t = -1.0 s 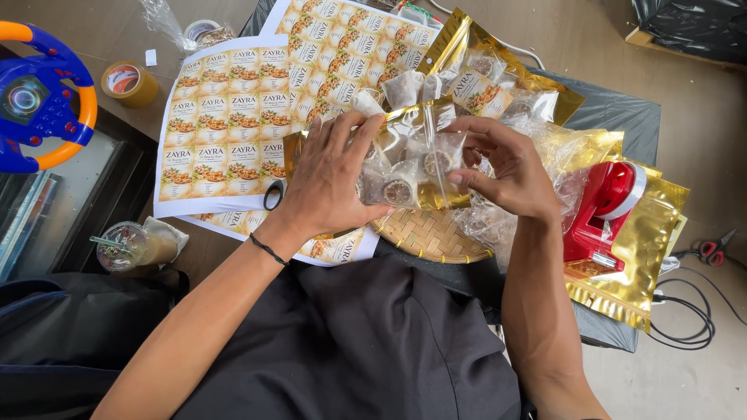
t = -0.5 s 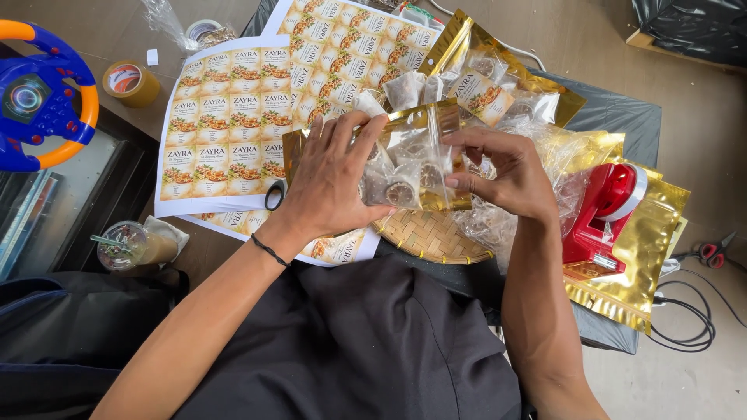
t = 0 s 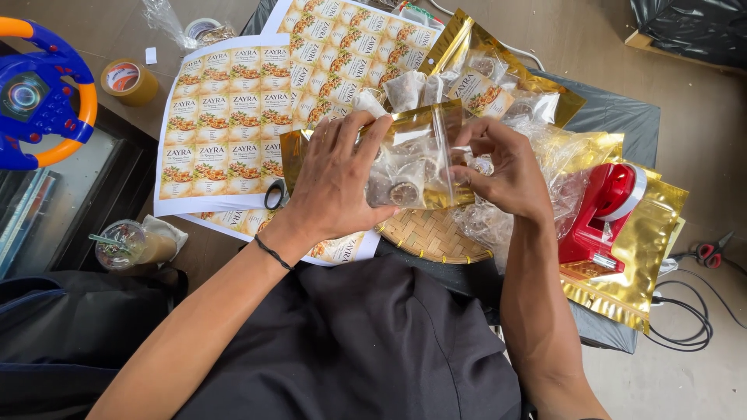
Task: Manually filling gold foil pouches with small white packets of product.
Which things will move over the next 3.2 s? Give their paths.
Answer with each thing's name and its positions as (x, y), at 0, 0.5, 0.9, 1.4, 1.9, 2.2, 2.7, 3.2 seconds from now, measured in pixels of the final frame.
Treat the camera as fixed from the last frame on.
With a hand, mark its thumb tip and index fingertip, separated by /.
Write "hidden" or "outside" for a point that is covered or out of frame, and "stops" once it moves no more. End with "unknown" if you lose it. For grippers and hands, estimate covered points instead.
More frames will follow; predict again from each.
gold foil pouch with clear front, filled with white packets: (381, 161) (379, 151) (381, 157) (507, 115) (503, 179) (508, 188) (490, 195) (490, 195)
left hand: (392, 208)/(392, 122) (394, 201)/(377, 112) (400, 207)/(376, 108) (391, 174)/(353, 107) (312, 149)/(327, 124) (278, 146)/(297, 119) (222, 149)/(217, 137) (171, 157)/(136, 150)
right hand: (441, 174)/(449, 141) (467, 161)/(443, 146) (454, 146)/(457, 150) (602, 99)/(596, 96) (584, 163)/(578, 165) (580, 171)/(619, 146) (416, 217)/(418, 196) (249, 213)/(242, 194)

